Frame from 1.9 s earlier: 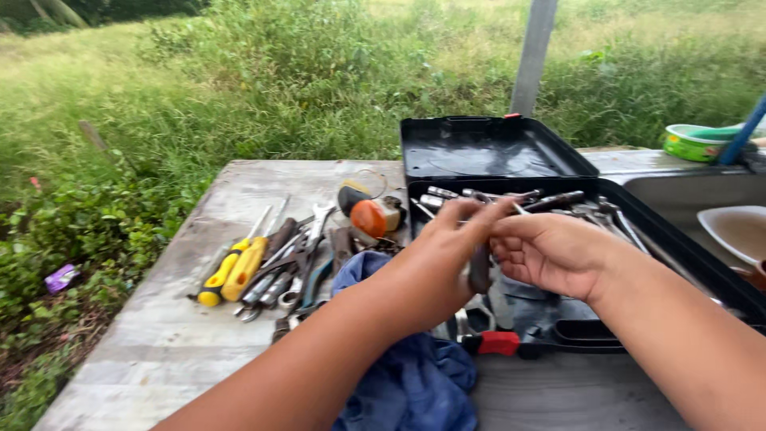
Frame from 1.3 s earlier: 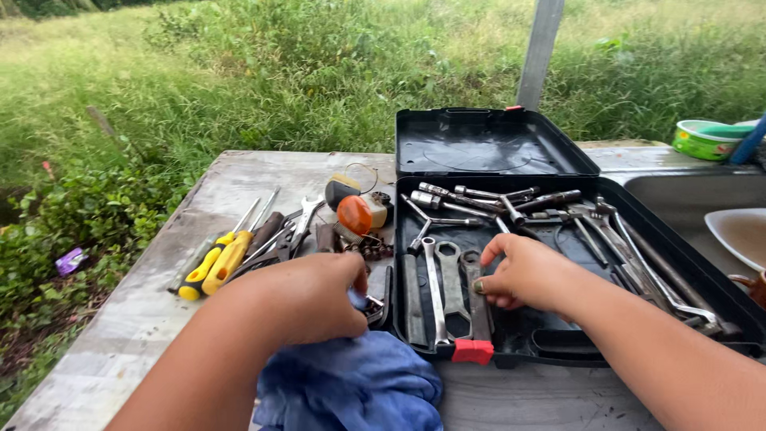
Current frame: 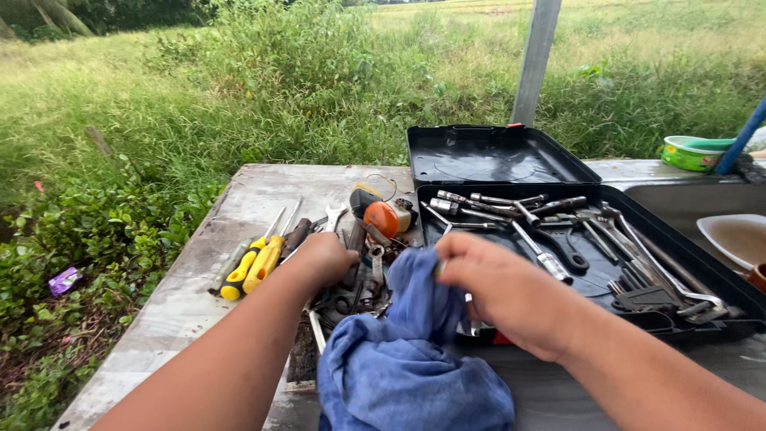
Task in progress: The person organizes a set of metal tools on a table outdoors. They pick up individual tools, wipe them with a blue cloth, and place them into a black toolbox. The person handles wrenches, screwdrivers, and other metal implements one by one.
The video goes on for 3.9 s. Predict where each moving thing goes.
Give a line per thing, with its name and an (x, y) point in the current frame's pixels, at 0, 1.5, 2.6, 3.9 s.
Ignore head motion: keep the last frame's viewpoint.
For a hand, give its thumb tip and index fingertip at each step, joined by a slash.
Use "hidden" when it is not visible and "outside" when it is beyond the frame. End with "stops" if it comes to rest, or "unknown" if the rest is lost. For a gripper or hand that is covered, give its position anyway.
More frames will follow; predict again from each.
blue cloth: (407, 359) (405, 349) (424, 364) (410, 320)
flat brown metal bar: (354, 245) (379, 201) (487, 267) hidden
left hand: (359, 259)/(336, 259) (355, 185)/(344, 225) (455, 247)/(443, 251) (329, 270)/(313, 272)
right hand: (442, 273)/(431, 277) (366, 225)/(375, 250) (489, 279)/(489, 284) (425, 230)/(405, 231)

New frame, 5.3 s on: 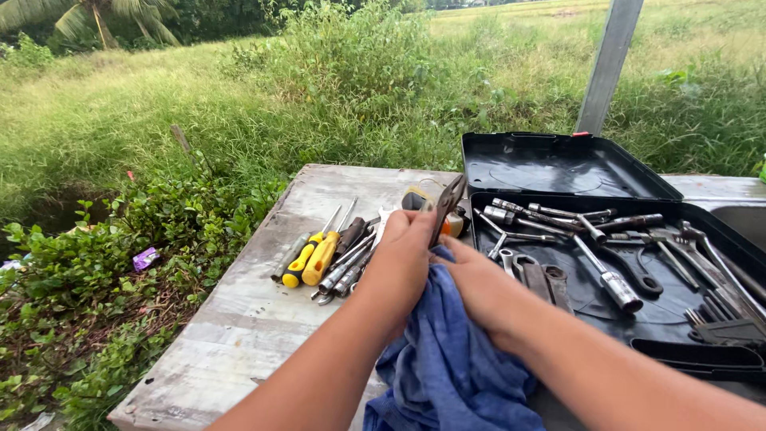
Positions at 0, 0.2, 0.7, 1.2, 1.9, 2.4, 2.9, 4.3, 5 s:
blue cloth: (449, 359) (450, 358) (449, 372) (457, 340) stops
rusty slip-joint pliers: (445, 210) (441, 206) (399, 221) (530, 187) (695, 230) (729, 249) (725, 259) (553, 297) (579, 291)
left hand: (427, 212)/(436, 222) (425, 221)/(426, 231) (401, 181)/(422, 205) (531, 177)/(538, 201) (570, 313)/(557, 260) (623, 307)/(595, 247) (717, 329)/(680, 283) (548, 299)/(536, 288) (561, 281)/(548, 264)
right hand: (421, 257)/(403, 250) (434, 246)/(416, 254) (424, 266)/(422, 268) (550, 248)/(534, 257) (724, 250)/(705, 254) (761, 269)/(746, 272) (759, 275)/(754, 279) (588, 307)/(570, 303) (618, 308)/(631, 308)

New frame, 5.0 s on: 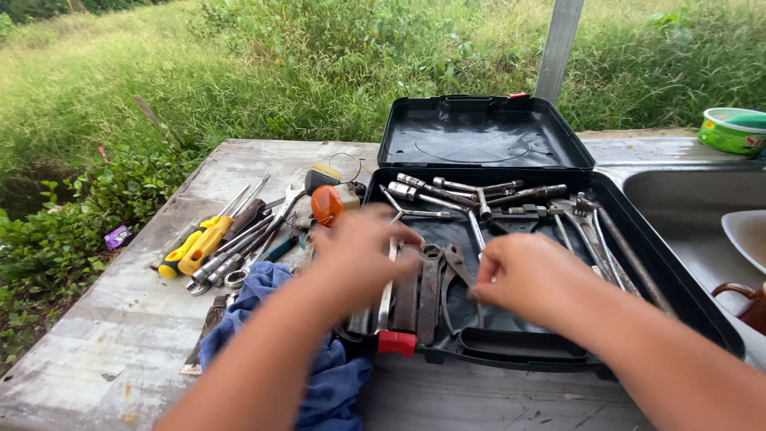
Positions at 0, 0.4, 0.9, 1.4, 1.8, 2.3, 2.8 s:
blue cloth: (287, 353) (287, 353) (266, 343) (279, 295) (316, 293) (305, 295) (295, 318)
teal-handled needle-nose pliers: (288, 243) (288, 243) (279, 221) (280, 183) (277, 224) (273, 233) (289, 200)
left hand: (416, 266)/(416, 247) (258, 267)/(245, 261) (249, 229)/(234, 233) (213, 204)/(233, 205) (213, 226)/(223, 224) (233, 236)/(244, 244) (246, 222)/(265, 241)
right hand: (470, 293)/(487, 291) (265, 352)/(247, 271) (279, 332)/(268, 288) (273, 164)/(292, 146) (338, 167)/(316, 181) (310, 153)/(309, 167) (287, 198)/(276, 224)

